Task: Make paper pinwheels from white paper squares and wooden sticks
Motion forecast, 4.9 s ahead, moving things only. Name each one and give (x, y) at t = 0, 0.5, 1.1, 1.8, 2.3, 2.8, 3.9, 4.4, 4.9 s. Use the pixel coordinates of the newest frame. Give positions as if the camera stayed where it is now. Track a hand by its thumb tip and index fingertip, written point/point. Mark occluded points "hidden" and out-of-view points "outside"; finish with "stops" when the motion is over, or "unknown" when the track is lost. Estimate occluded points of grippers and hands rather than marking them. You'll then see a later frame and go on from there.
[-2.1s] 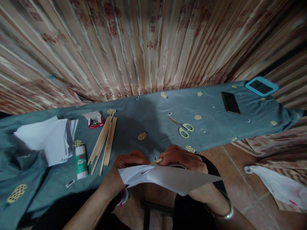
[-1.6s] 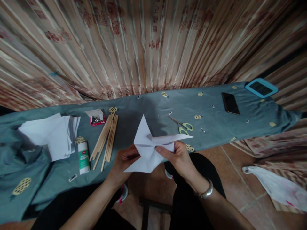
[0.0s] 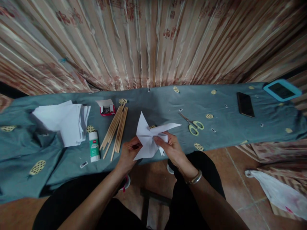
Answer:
white paper pinwheel on a wooden stick: (152, 137) (151, 137) (151, 137) (158, 131) (162, 126) (159, 118) (162, 109) (157, 109) (153, 107)
left hand: (150, 147)/(149, 143) (150, 146)/(148, 143) (151, 147)/(149, 142) (152, 152)/(150, 149) (150, 153)/(150, 151) (149, 148)/(148, 146) (154, 140)/(152, 139) (149, 138)/(150, 139) (147, 137)/(148, 134)
right hand: (152, 138)/(152, 137) (153, 138)/(152, 135) (152, 139)/(152, 135) (160, 132)/(159, 130) (165, 126)/(164, 124) (173, 123)/(170, 117) (166, 131)/(163, 123) (192, 118)/(196, 110) (175, 125)/(175, 124)

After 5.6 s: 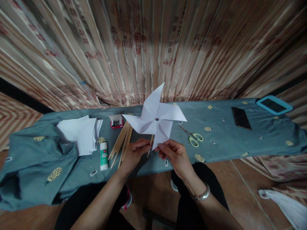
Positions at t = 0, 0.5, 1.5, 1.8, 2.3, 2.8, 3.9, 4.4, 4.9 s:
right hand: (158, 145)/(159, 149) (154, 147)/(153, 151) (177, 135)/(178, 132) (172, 138)/(173, 135) (164, 142)/(167, 140) (156, 148)/(159, 147) (189, 133)/(187, 126) (181, 135)/(183, 131) (171, 140)/(171, 138)

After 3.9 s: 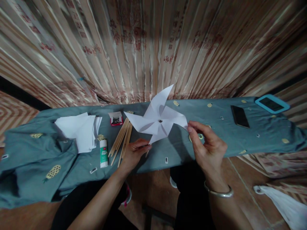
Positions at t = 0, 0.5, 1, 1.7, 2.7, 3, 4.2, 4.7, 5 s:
left hand: (152, 147)/(152, 146) (152, 146)/(152, 142) (152, 145)/(152, 141) (156, 145)/(156, 142) (155, 145)/(155, 141) (157, 147)/(158, 142) (159, 147)/(159, 145) (160, 146)/(158, 144) (158, 145)/(156, 142)
right hand: (190, 130)/(188, 123) (183, 132)/(184, 128) (172, 137)/(172, 135) (162, 142)/(164, 145) (182, 134)/(182, 131) (175, 135)/(177, 126) (166, 141)/(166, 137) (161, 143)/(162, 142) (167, 143)/(167, 149)

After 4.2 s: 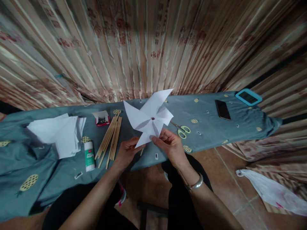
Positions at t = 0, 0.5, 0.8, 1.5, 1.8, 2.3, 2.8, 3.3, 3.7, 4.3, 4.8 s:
right hand: (152, 138)/(152, 135) (147, 141)/(148, 140) (153, 141)/(153, 146) (172, 128)/(172, 124) (167, 131)/(167, 128) (158, 136)/(158, 136) (149, 140)/(151, 142) (144, 142)/(147, 146) (142, 143)/(145, 147) (177, 127)/(180, 120) (167, 130)/(169, 128)

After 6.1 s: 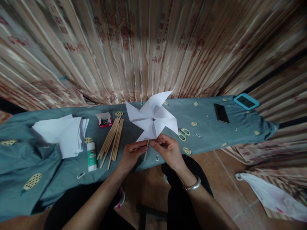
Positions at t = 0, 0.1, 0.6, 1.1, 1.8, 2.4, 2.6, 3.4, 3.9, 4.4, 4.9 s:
white paper pinwheel on a wooden stick: (153, 119) (149, 116) (145, 114) (164, 97) (196, 102) (202, 103) (204, 103) (201, 106) stops
left hand: (150, 147)/(150, 143) (148, 146)/(149, 142) (147, 144)/(145, 141) (146, 146)/(145, 139) (142, 151)/(141, 145) (142, 153)/(142, 147) (142, 153)/(142, 148) (129, 158)/(133, 154) (96, 150)/(100, 150) (100, 159)/(91, 144) (115, 170)/(111, 155)
right hand: (150, 143)/(153, 146) (148, 147)/(149, 146) (141, 156)/(142, 155) (163, 137)/(164, 139) (203, 124)/(203, 127) (208, 121)/(211, 122) (210, 120)/(213, 122) (200, 121)/(201, 121) (129, 139)/(127, 140) (73, 142)/(71, 140) (75, 157)/(67, 148)

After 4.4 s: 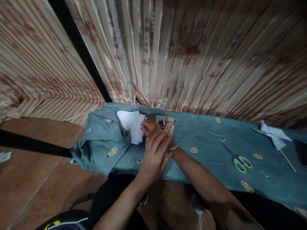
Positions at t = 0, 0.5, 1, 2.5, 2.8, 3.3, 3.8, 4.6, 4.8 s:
white paper square: hidden (135, 127) (135, 128) (208, 155) (201, 155) (200, 154) (200, 154) (203, 154) (203, 154)
left hand: (172, 154)/(173, 140) (182, 170)/(186, 155) (182, 169)/(185, 154) (204, 172)/(211, 162) (202, 186)/(209, 168) (201, 187)/(206, 170) (201, 187)/(205, 169) stops
right hand: (141, 131)/(139, 129) (139, 143)/(136, 135) (143, 136)/(140, 138) (213, 158)/(208, 156) (209, 155)/(207, 148) (207, 153)/(204, 145) (207, 152)/(204, 144) (214, 163)/(220, 151) (231, 167)/(235, 155)

